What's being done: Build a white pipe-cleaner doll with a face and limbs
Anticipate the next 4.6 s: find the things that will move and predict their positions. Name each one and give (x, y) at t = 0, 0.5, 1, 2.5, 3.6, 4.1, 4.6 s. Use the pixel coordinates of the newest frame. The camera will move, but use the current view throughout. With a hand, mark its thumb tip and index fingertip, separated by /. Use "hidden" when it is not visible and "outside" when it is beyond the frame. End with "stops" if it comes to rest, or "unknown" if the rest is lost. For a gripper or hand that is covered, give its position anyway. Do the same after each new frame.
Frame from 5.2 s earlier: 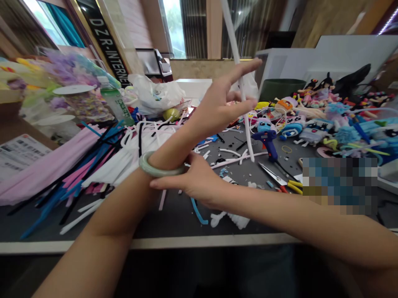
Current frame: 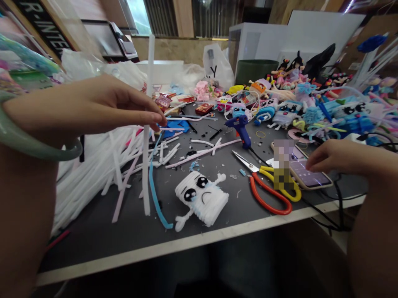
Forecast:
white pipe cleaner: (147, 127) (148, 129) (149, 131) (150, 131) (150, 139) hidden hidden
left hand: (163, 119)/(160, 124) (165, 123)/(161, 126) (164, 124)/(162, 126) (167, 125)/(162, 129) (168, 132)/(162, 134) unknown
right hand: (314, 169)/(309, 171) (316, 174)/(311, 180) (312, 177)/(307, 182) (313, 176)/(309, 182) (305, 153)/(303, 152) (311, 153)/(307, 155) (311, 153)/(308, 154)

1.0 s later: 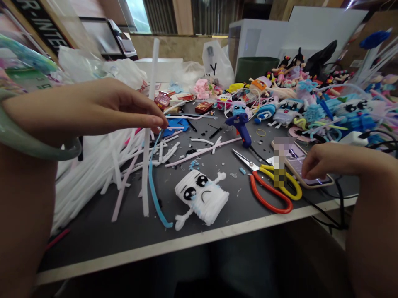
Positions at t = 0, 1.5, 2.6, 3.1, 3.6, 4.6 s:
white pipe cleaner: (148, 129) (149, 130) (149, 138) hidden hidden (176, 209)
left hand: (163, 122)/(161, 125) (166, 123)/(161, 128) (167, 130)/(161, 132) unknown
right hand: (312, 175)/(307, 181) (313, 175)/(309, 180) (305, 151)/(304, 151) (312, 151)/(308, 153) (311, 152)/(308, 153) (302, 139)/(303, 139)

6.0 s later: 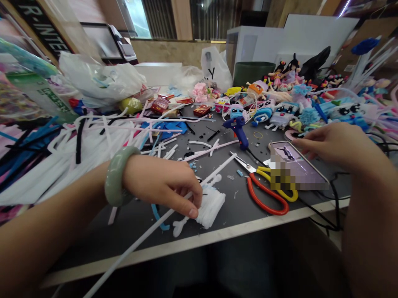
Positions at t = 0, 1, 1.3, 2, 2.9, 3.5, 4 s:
white pipe cleaner: (169, 213) (180, 213) (169, 209) (201, 152) (238, 175) (237, 164) (207, 101)
left hand: (195, 215)/(197, 213) (214, 195)/(220, 207) (208, 194)/(214, 191) (167, 157)/(170, 153) (204, 184)/(202, 181) (181, 144)/(176, 146) (162, 123)/(155, 125)
right hand: (293, 141)/(301, 148) (234, 188)/(226, 160) (220, 184)/(218, 184) (254, 148)/(256, 146) (226, 188)/(222, 172) (242, 172)/(240, 166) (236, 165)/(226, 164)

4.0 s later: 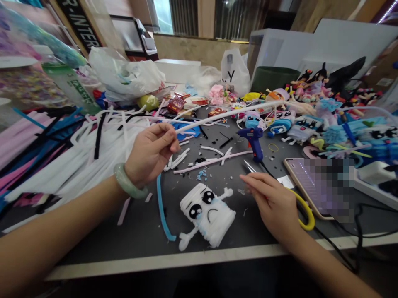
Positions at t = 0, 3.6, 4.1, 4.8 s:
white pipe cleaner: (230, 113) (230, 138) (250, 147) (306, 205)
left hand: (181, 132)/(174, 132) (192, 151)/(190, 153) (192, 154)/(190, 151) (202, 158)/(201, 158)

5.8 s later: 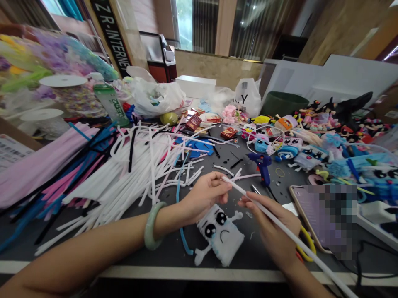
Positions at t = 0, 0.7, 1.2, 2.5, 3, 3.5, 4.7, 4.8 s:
white pipe cleaner: (280, 224) (287, 206) (276, 209) (239, 173) (230, 180) (221, 180) (216, 188) (213, 189)
left hand: (235, 186)/(229, 183) (231, 185)/(228, 187) (229, 184)/(232, 182) (241, 206)/(233, 202) (242, 204)/(235, 207) (240, 207)/(236, 206) stops
right hand: (249, 201)/(245, 193) (245, 197)/(242, 195) (247, 201)/(245, 201) (239, 202)/(234, 222) (237, 203)/(232, 226) (235, 206)/(230, 230) (236, 206)/(236, 229) (240, 204)/(243, 227)

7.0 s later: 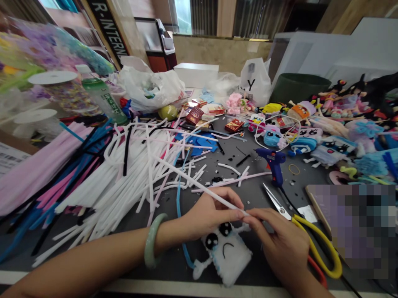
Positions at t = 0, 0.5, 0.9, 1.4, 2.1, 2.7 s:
white pipe cleaner: (204, 189) (209, 184) (210, 182) (210, 181) (206, 187) (204, 188)
left hand: (248, 216)/(241, 212) (244, 205)/(236, 199) (245, 206)/(237, 199) (245, 210)/(238, 201) stops
right hand: (247, 216)/(245, 217) (248, 213)/(246, 208) (250, 212)/(244, 210) (254, 216)/(243, 218) (246, 216)/(246, 212) (244, 216)/(244, 213)

